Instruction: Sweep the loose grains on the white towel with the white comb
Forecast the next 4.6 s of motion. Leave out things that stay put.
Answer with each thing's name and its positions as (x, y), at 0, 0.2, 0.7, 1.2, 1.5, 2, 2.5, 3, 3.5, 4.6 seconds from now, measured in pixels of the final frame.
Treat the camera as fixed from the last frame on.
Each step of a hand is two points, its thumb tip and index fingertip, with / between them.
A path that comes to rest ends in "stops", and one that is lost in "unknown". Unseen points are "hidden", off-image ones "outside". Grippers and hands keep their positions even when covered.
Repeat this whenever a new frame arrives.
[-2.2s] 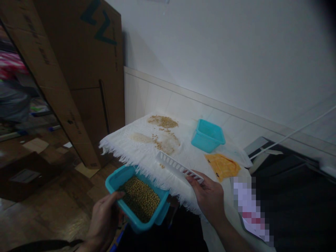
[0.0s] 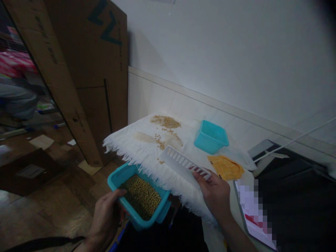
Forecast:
white plastic comb: (184, 165) (183, 166) (183, 166) (184, 170) (182, 172) (178, 165) (181, 164) (193, 152) (180, 150) (181, 155)
right hand: (193, 170)/(190, 170) (192, 171)/(189, 170) (191, 171)/(189, 170) (192, 174)/(190, 175) (191, 177)/(188, 175) (186, 171)/(183, 170) (186, 171)/(185, 170) (198, 152)/(202, 151) (186, 150)/(186, 153) (188, 157)/(187, 158)

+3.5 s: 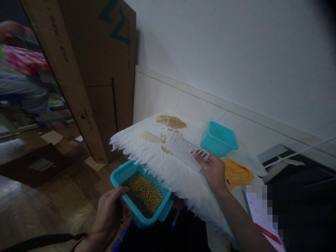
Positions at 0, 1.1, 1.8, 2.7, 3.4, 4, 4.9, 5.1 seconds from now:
white plastic comb: (186, 151) (188, 157) (189, 158) (190, 161) (189, 163) (184, 167) (184, 154) (184, 154)
right hand: (193, 152)/(193, 154) (195, 159)/(194, 160) (196, 160)/(195, 160) (198, 164)/(197, 163) (198, 166)/(196, 165) (193, 168)/(192, 169) (190, 155)/(189, 157) (190, 156)/(189, 158)

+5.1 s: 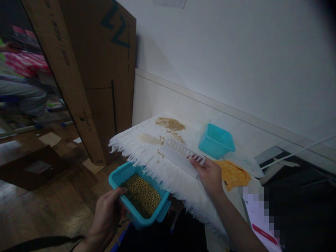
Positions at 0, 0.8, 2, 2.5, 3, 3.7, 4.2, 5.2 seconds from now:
teal plastic tub of beans: (140, 195) (139, 194) (139, 194) (138, 193) (135, 191) stops
white plastic comb: (183, 156) (182, 163) (188, 160) (180, 153) (171, 151) (162, 166) (175, 158) (183, 152)
left hand: (128, 187)/(123, 203) (127, 186)/(125, 203) (127, 186)/(123, 202) (126, 185)/(123, 200) (123, 183)/(120, 199) (122, 183)/(119, 197) (124, 183)/(118, 199) (123, 183)/(116, 200)
right hand: (189, 157)/(188, 159) (190, 166)/(189, 167) (195, 160)/(195, 162) (185, 153)/(185, 156) (177, 153)/(176, 153) (172, 167)/(171, 167) (184, 157)/(183, 158) (189, 151)/(189, 151)

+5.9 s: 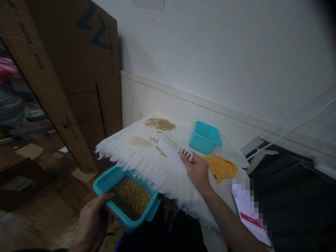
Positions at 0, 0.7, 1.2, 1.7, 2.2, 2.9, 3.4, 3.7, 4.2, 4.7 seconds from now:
white plastic comb: (175, 152) (176, 156) (175, 158) (176, 160) (177, 164) (176, 165) (170, 168) (170, 167) (169, 153) (163, 156)
right hand: (180, 154)/(179, 155) (182, 159)/(181, 159) (182, 161)/(181, 160) (183, 163)/(182, 162) (184, 165)/(184, 165) (183, 166)/(182, 167) (177, 171)/(176, 170) (178, 170)/(176, 169) (175, 154)/(175, 156) (169, 157)/(168, 156)

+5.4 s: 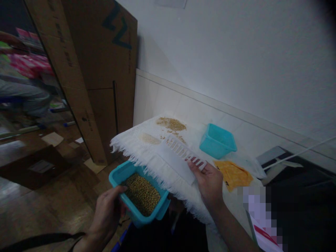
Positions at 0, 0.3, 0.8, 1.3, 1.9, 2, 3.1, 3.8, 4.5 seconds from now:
teal plastic tub of beans: (140, 193) (140, 193) (139, 193) (139, 193) (139, 193) (139, 193) (138, 192) (135, 188) (135, 188)
white plastic comb: (181, 158) (188, 151) (185, 151) (184, 153) (182, 154) (183, 153) (178, 156) (171, 156) (165, 161)
left hand: (128, 186)/(124, 203) (128, 186)/(124, 201) (128, 185)/(123, 201) (128, 185)/(124, 201) (128, 185)/(124, 201) (127, 184)/(123, 202) (126, 184)/(124, 200) (123, 182)/(121, 197) (122, 182)/(120, 196)
right hand: (186, 161)/(185, 161) (193, 151)/(193, 152) (191, 150)/(191, 151) (190, 151)/(191, 152) (188, 153)/(188, 153) (189, 152)/(189, 152) (184, 155)/(185, 154) (178, 155)/(179, 154) (173, 158)/(175, 157)

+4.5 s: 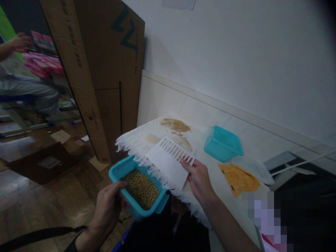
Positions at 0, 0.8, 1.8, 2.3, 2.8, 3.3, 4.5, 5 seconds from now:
white plastic comb: (170, 162) (180, 157) (183, 134) (176, 139) (193, 147) (200, 141) (184, 146) (188, 149)
right hand: (178, 159)/(179, 158) (187, 155)/(188, 155) (185, 131)/(187, 133) (179, 139)/(179, 139) (199, 144)/(197, 146) (203, 143)/(202, 147) (190, 146)/(188, 148) (193, 151)/(190, 150)

